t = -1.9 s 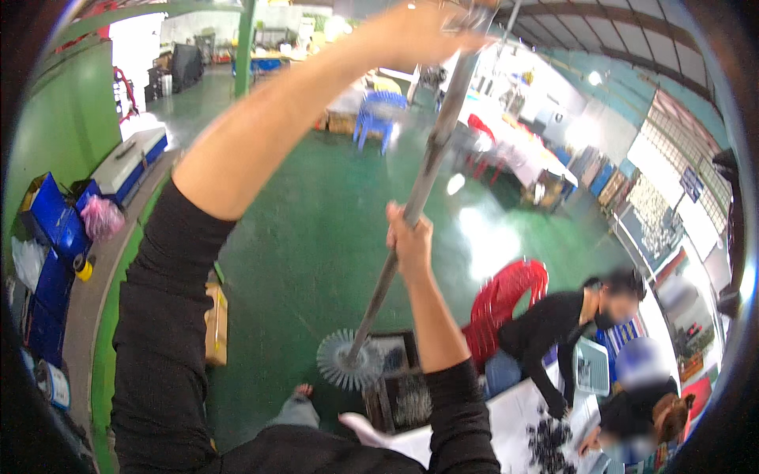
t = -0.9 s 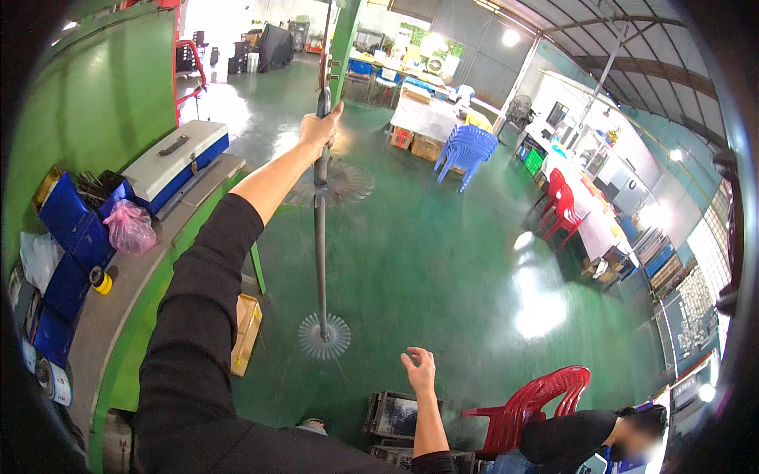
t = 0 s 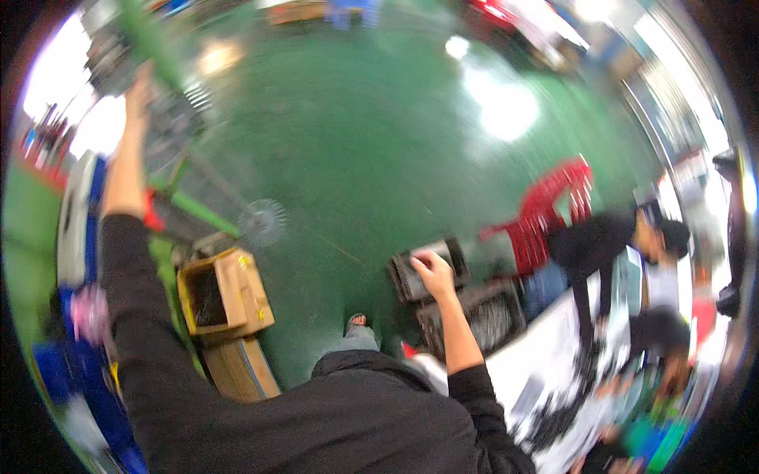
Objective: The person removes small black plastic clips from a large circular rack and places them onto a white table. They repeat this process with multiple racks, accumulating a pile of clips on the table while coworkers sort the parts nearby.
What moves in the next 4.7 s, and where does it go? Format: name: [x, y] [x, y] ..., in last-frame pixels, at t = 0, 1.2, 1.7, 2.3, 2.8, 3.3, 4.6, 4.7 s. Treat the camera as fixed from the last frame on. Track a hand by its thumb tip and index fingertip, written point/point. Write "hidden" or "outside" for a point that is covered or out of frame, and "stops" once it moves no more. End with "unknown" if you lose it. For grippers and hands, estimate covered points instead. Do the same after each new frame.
empty metal rack with spoked discs: [178, 140] [268, 226] stops
pile of black plastic clips: [567, 397] [567, 397] [580, 426] [587, 402] [590, 391] [592, 378] stops
bunch of small metal hooks: hidden [536, 466] [536, 466] [536, 466] [536, 466] [528, 463] [513, 425] [513, 426]
left hand: [146, 72]/[154, 72] [477, 419]/[491, 407] [499, 424]/[524, 406] [553, 394]/[576, 383] [582, 387]/[586, 385] [520, 449]/[529, 448] [535, 362]/[536, 354] [530, 362]/[525, 357]
right hand: [410, 260]/[412, 257] [477, 433]/[485, 435] [502, 425]/[513, 438] [555, 400]/[561, 410] [560, 437]/[565, 433] [525, 457]/[533, 455] [517, 446]/[525, 448] [514, 437]/[523, 440]

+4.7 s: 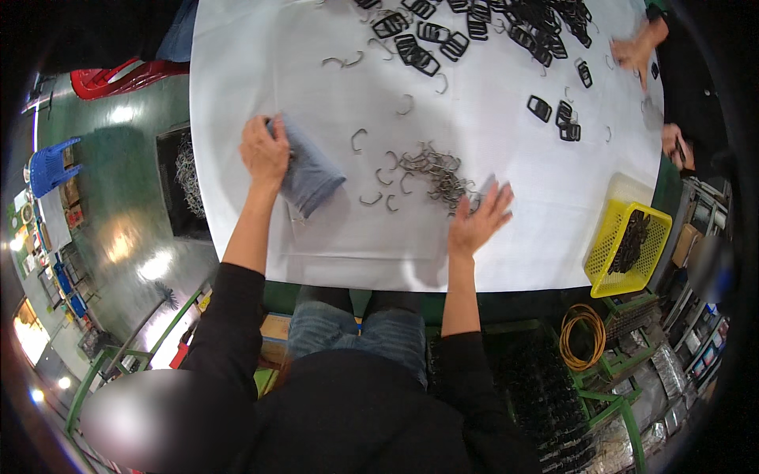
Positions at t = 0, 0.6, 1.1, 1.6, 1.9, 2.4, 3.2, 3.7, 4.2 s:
round rack loaded with black clips: [510, 397] [510, 397] [510, 397] [510, 397] [510, 397] [510, 397] [510, 397] [482, 396] [464, 407]
gray-blue plastic pouch: [305, 168] [237, 297] [244, 319] [239, 308] [236, 312] [236, 308] [310, 155] [288, 141] [285, 165]
few loose metal hooks: [344, 59] [344, 59] [344, 59] [324, 163] [288, 190] hidden hidden hidden hidden
left hand: [278, 113]/[269, 118] [211, 261]/[219, 269] [219, 285]/[227, 291] [215, 270]/[222, 276] [215, 275]/[223, 283] [214, 262]/[221, 265] [313, 101]/[303, 93] [295, 168]/[285, 156] [311, 206]/[305, 192]
right hand: [465, 188]/[497, 174] [250, 188]/[243, 166] [295, 90]/[307, 60] [316, 153]/[318, 122] [311, 199]/[324, 174] [181, 208]/[174, 181] outside outside outside

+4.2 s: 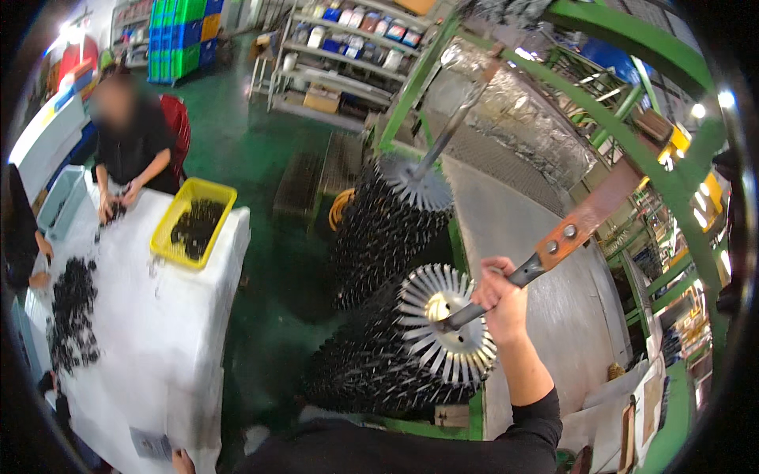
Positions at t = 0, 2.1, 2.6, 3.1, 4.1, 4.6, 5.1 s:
round rack loaded with black clips: [391, 350] [150, 210] [139, 220] [106, 259] hidden hidden hidden
left hand: [181, 446]/[179, 447] [158, 469]/[157, 447] [187, 464]/[183, 441] outside unknown

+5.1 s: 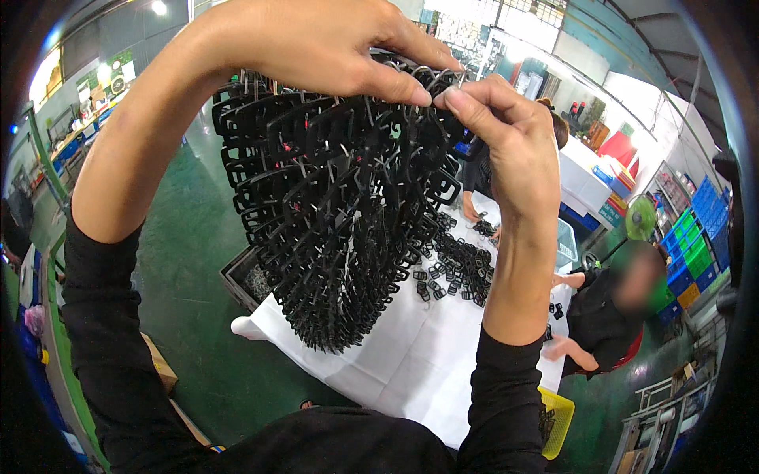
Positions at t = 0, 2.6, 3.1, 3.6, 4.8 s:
round rack loaded with black clips: [338, 196] hidden [313, 195] [310, 209] [316, 213]
string of black clips: [445, 184] [508, 267] hidden hidden hidden
right hand: [443, 97]/[441, 100] [520, 244]/[525, 239] [423, 126]/[437, 104] [408, 96]/[418, 92] [418, 124]/[437, 110]

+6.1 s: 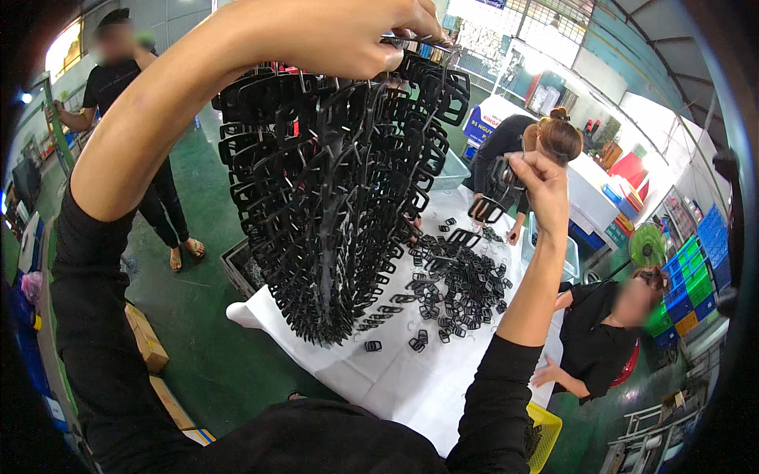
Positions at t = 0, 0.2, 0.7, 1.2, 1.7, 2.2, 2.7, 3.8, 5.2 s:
round rack loaded with black clips: [332, 184] [337, 173] [337, 156] [342, 175] [355, 184] [354, 187] [330, 199] [309, 192] [329, 196]
string of black clips: [465, 235] [479, 245] hidden hidden hidden hidden hidden hidden hidden
string of black clips: hidden hidden hidden [456, 148] [470, 186] [484, 249] hidden hidden hidden
left hand: [398, 58]/[447, 43] [387, 47]/[428, 22] [420, 42]/[434, 38] [426, 38]/[442, 47] [443, 34]/[480, 40] [431, 42]/[486, 34] [418, 76]/[426, 64] [392, 57]/[426, 38] [401, 68]/[450, 65]
right hand: [509, 162]/[504, 162] [501, 196]/[503, 197] [461, 70]/[468, 74] [482, 54]/[464, 64] [533, 104]/[515, 110] [503, 213]/[507, 215] [437, 90]/[451, 84] [493, 187]/[502, 180] [525, 120]/[510, 116]

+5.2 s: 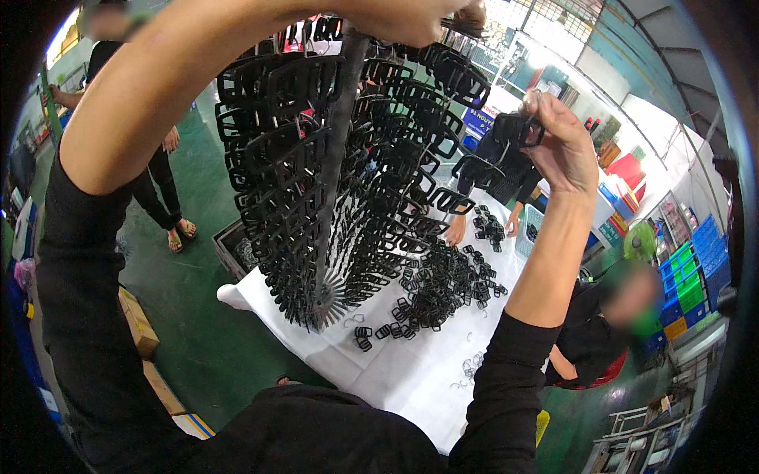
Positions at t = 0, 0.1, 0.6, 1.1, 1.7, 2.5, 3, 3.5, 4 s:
round rack loaded with black clips: [332, 166] [331, 165] [325, 170] [314, 173] [312, 169] [314, 171] [314, 181] [314, 191] [325, 165]
string of black clips: [472, 175] [479, 195] hidden hidden hidden hidden hidden hidden hidden
string of black clips: hidden hidden hidden [421, 146] [449, 162] hidden hidden hidden hidden
string of black clips: hidden hidden hidden hidden hidden [428, 130] [452, 195] [461, 225] hidden
left hand: [425, 28]/[475, 34] [415, 22]/[472, 30] [419, 24]/[454, 17] [394, 40]/[428, 38] [392, 26]/[420, 23] [400, 17]/[403, 16] unknown
right hand: [543, 104]/[526, 99] [551, 123]/[539, 121] [504, 176]/[510, 169] [433, 63]/[441, 63] [491, 86]/[477, 86] [448, 60]/[465, 52] unknown

